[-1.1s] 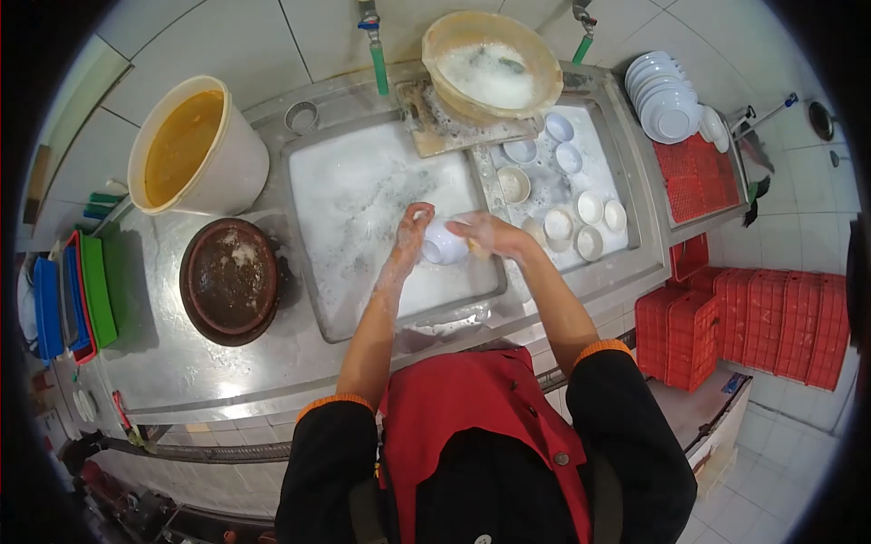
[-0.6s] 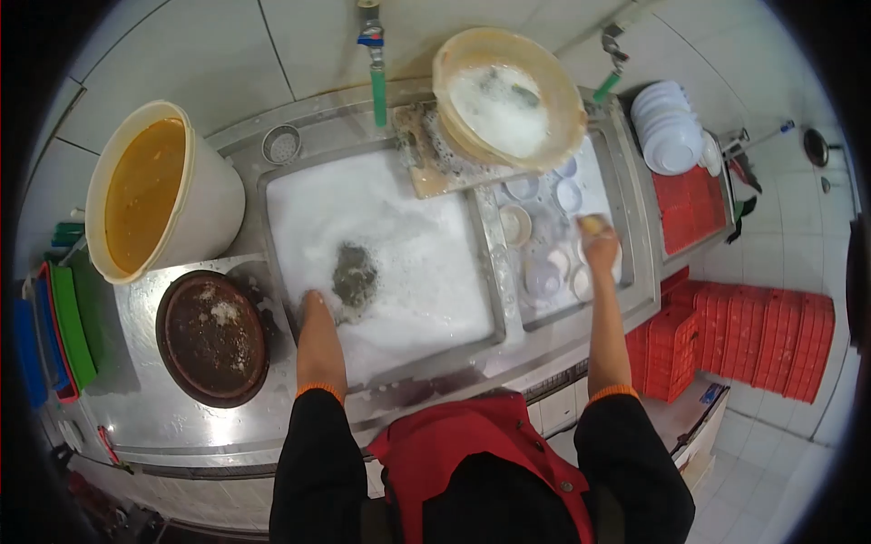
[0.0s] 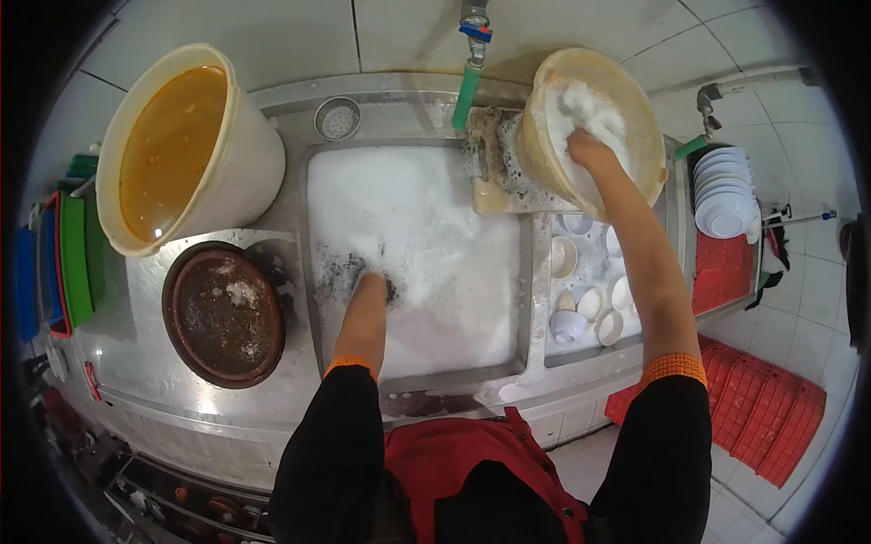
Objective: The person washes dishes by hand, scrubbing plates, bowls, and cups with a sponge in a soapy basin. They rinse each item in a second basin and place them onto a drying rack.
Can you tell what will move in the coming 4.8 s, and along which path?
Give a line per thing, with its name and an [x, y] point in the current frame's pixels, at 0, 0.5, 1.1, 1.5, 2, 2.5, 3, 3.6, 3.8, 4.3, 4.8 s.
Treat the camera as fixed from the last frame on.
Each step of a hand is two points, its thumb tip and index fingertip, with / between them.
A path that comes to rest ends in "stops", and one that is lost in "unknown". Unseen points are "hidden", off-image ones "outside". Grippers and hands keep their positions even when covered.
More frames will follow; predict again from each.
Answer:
yellow and green sponge: [641, 231] [639, 152] [465, 321] [389, 285] [495, 335] [472, 325] [552, 296] [617, 269] [633, 262] [632, 216] [621, 126]
white bowl with red pattern: hidden hidden [367, 255] [395, 259] [400, 268] [410, 230] [482, 296] [618, 270] [599, 259] [585, 238] [585, 238]
left hand: [388, 255]/[378, 255] [381, 293]/[373, 294] [355, 283]/[341, 250] [372, 307]/[358, 276] [423, 313]/[416, 283] [436, 277]/[416, 260] [471, 329]/[473, 292] [386, 300]/[371, 280] [377, 303]/[364, 285] [361, 300]/[355, 282] [358, 270]/[341, 238]
right hand: [560, 137]/[559, 115] [633, 178]/[650, 146] [476, 323]/[472, 294] [396, 302]/[400, 282] [486, 343]/[493, 326] [485, 303]/[475, 273] [526, 315]/[542, 296] [641, 286]/[651, 278] [634, 262]/[647, 252] [541, 148]/[537, 124] [632, 142]/[637, 113]

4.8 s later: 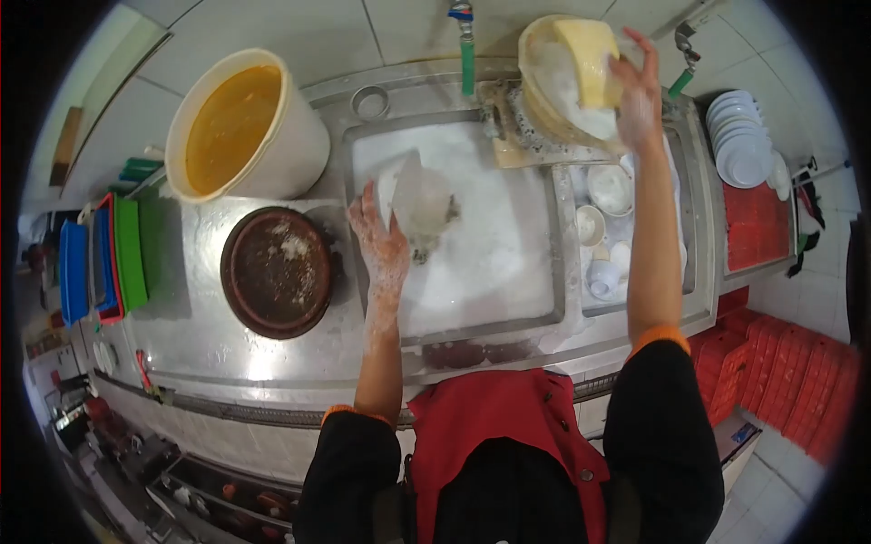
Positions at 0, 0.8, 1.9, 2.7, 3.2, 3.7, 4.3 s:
yellow and green sponge: [588, 60] [445, 189] [439, 220] [458, 226] [446, 239] [469, 200] [461, 230]
white bowl with red pattern: [407, 197] [451, 209] [440, 196] [456, 236] [452, 208] [458, 206] [464, 206]
left hand: [396, 213]/[379, 182] [413, 211]/[406, 174] [418, 231]/[396, 186] [421, 255]/[411, 208] [422, 230]/[411, 188] [431, 232]/[416, 201] [440, 240]/[419, 208]
right hand: [599, 70]/[600, 48] [451, 206]/[461, 183] [455, 235]/[455, 211] [468, 237]/[463, 228] [450, 252]/[448, 239] [475, 231]/[477, 205] [478, 236]/[485, 214]

